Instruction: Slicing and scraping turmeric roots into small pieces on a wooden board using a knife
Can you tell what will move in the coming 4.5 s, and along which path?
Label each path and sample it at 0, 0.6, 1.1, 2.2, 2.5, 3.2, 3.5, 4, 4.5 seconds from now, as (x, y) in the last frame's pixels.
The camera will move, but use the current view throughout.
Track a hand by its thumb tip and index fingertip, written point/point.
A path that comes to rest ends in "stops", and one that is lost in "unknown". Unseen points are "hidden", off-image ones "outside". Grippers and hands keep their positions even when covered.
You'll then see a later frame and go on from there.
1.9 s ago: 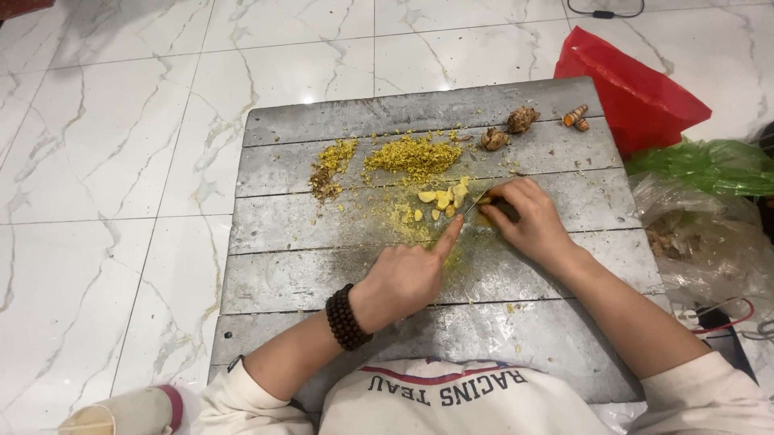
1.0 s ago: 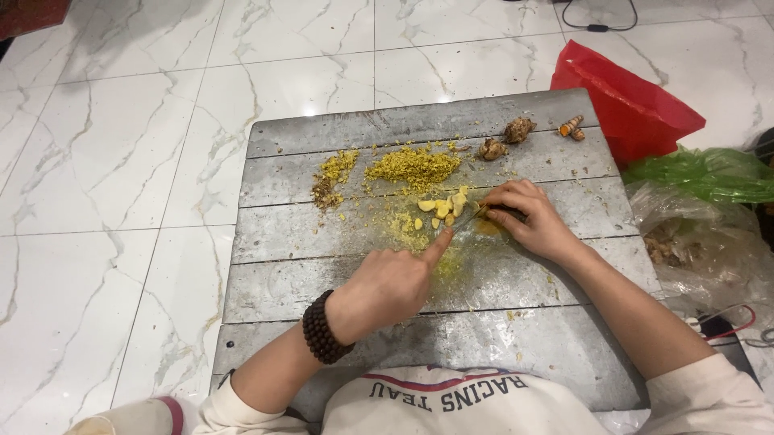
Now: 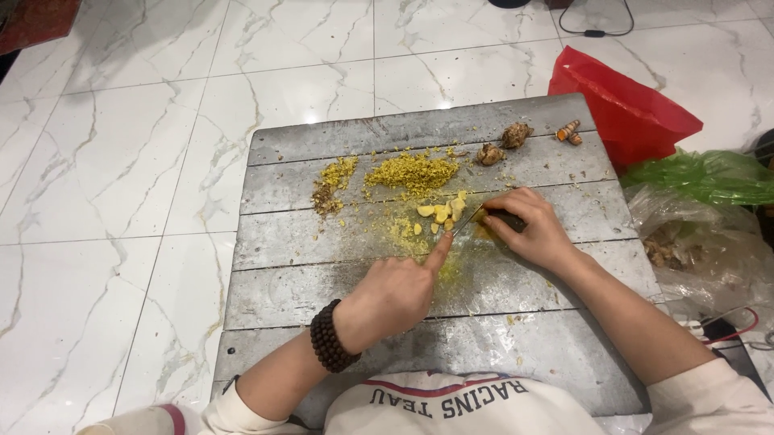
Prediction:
knife with yellow handle: (452, 234) (450, 237) (453, 233) (457, 243) (465, 247) (463, 237) (463, 211) (457, 206) (464, 216)
small peeled yellow root piece: (480, 214) (479, 216) (480, 217) (480, 217) (481, 216) (479, 222) (468, 235) (466, 236) (466, 243)
left hand: (419, 277)/(444, 239) (416, 276)/(441, 240) (418, 272)/(444, 232) (432, 283)/(451, 243) (457, 289)/(465, 246) (437, 278)/(457, 227) (466, 252)/(457, 247) (464, 245)/(458, 244) (459, 248)/(449, 258)
right hand: (487, 221)/(484, 209) (481, 223)/(482, 213) (482, 223)/(481, 212) (484, 222)/(483, 212) (485, 223)/(485, 213) (488, 227)/(485, 216) (476, 246)/(469, 242) (478, 250)/(471, 245) (473, 260)/(471, 258)

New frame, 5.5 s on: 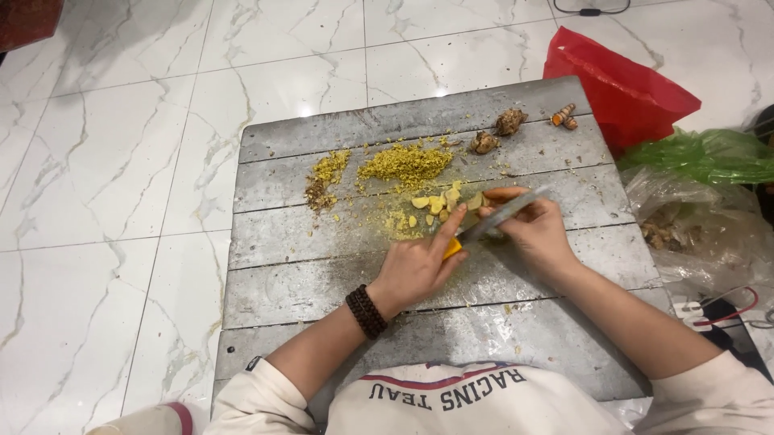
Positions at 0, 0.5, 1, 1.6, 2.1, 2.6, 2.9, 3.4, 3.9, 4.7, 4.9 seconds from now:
knife with yellow handle: (475, 231) (471, 226) (479, 233) (477, 214) (419, 198) (448, 196) (452, 204) (462, 210) (462, 220) (467, 225) (467, 230)
small peeled yellow root piece: (476, 203) (463, 231) (466, 238) (466, 228) (476, 223) (498, 192) (494, 196) (470, 221) (470, 219) (477, 222) (476, 222)
left hand: (462, 249)/(462, 206) (455, 250)/(462, 205) (460, 253)/(474, 216) (463, 242)/(471, 212) (420, 206)/(428, 185) (443, 219)/(441, 186) (456, 227)/(441, 183) (448, 234)/(458, 203) (434, 264)/(461, 214) (445, 269)/(463, 220) (444, 275)/(466, 226)
right hand: (474, 217)/(487, 195) (467, 248)/(472, 226) (473, 258)/(475, 234) (472, 240)/(480, 223) (472, 234)/(480, 213) (495, 205)/(508, 184) (493, 209)/(505, 184) (482, 230)/(476, 212) (479, 223)/(481, 217) (484, 224)/(483, 220) (485, 225)/(486, 222)

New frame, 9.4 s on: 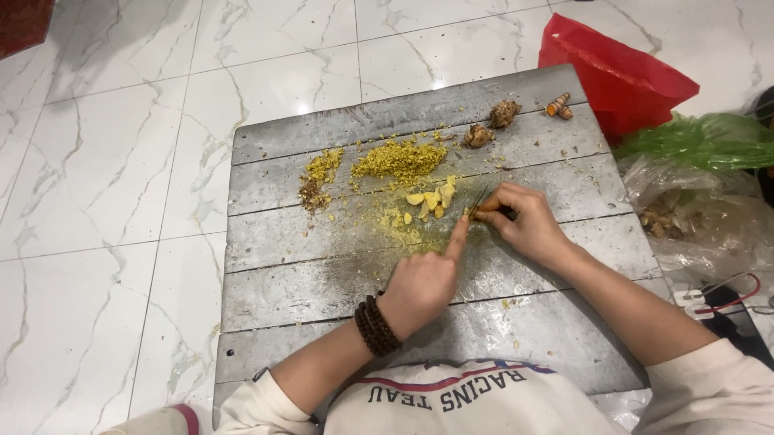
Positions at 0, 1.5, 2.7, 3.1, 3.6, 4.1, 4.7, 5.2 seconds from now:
knife with yellow handle: (467, 219) (439, 220) (462, 223) (462, 227) (469, 216) (464, 222) (454, 226) (446, 222)
left hand: (442, 261)/(462, 216) (422, 268)/(436, 222) (437, 263)/(457, 220) (435, 271)/(460, 229) (439, 264)/(465, 217) (436, 270)/(459, 223) (430, 271)/(449, 226) (428, 259)/(445, 218)

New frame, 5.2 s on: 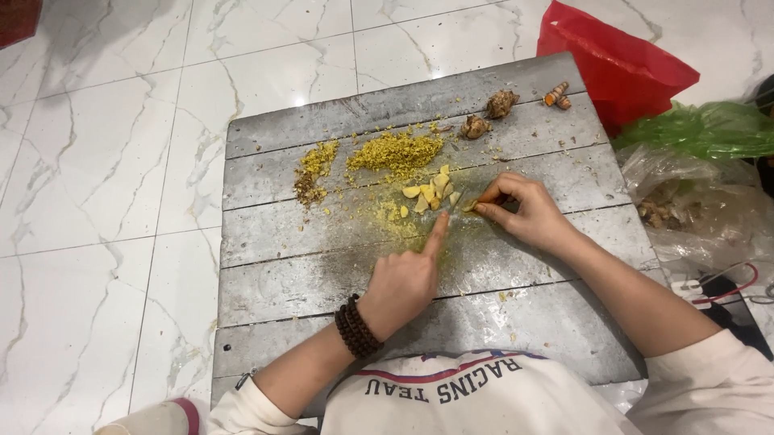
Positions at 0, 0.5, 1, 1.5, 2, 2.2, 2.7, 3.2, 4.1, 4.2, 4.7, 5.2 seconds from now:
knife with yellow handle: (445, 215) (459, 220) (460, 220) (466, 224) (466, 213) (457, 216) (457, 217) (452, 219) (459, 213) (448, 211) (450, 210) (454, 206)
left hand: (427, 253)/(444, 211) (435, 260)/(455, 219) (436, 267)/(458, 220) (441, 273)/(464, 228) (435, 262)/(461, 216) (428, 265)/(452, 219) (431, 258)/(453, 217) (421, 261)/(446, 221) (421, 252)/(449, 213) (417, 249)/(442, 208) (447, 231)/(454, 201) (447, 220)/(459, 224)
right hand: (481, 212)/(483, 205) (481, 212)/(483, 209) (482, 212)/(485, 209) (484, 210)/(487, 209) (482, 207)/(485, 205) (482, 207)/(483, 205) (475, 207)/(477, 200) (480, 205)/(484, 198) (482, 210)/(483, 204) (480, 209)/(484, 201) (484, 194)/(483, 183) (412, 274)/(399, 251)

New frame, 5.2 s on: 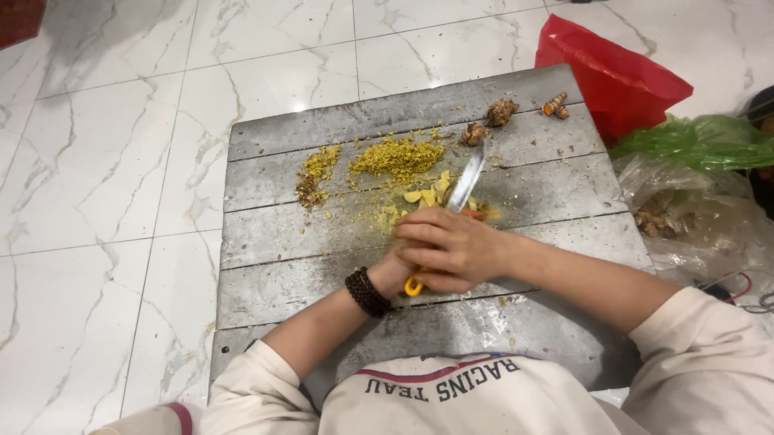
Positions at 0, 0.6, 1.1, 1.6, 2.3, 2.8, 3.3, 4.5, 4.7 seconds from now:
knife with yellow handle: (453, 208) (381, 179) (398, 111) (356, 188) (381, 195) (381, 195) (385, 200) (418, 233) (420, 228)
small peeled yellow root piece: (481, 207) (481, 207) (481, 207) (467, 209) (468, 203) (466, 201) stops
left hand: (446, 221)/(458, 226) (395, 195)/(395, 198) (409, 121)/(405, 130) (359, 200)/(354, 198) (375, 207)/(377, 189) (371, 210)/(376, 184) (375, 214)/(376, 187) (406, 248)/(403, 247) (409, 247)/(411, 242)
right hand: (412, 275)/(399, 252) (431, 182)/(432, 173) (452, 182)/(451, 173) (473, 214)/(471, 203) (474, 201)/(467, 196) (483, 203)/(471, 198) (492, 193)/(483, 188) (498, 183)/(493, 181) (495, 187)/(488, 184)

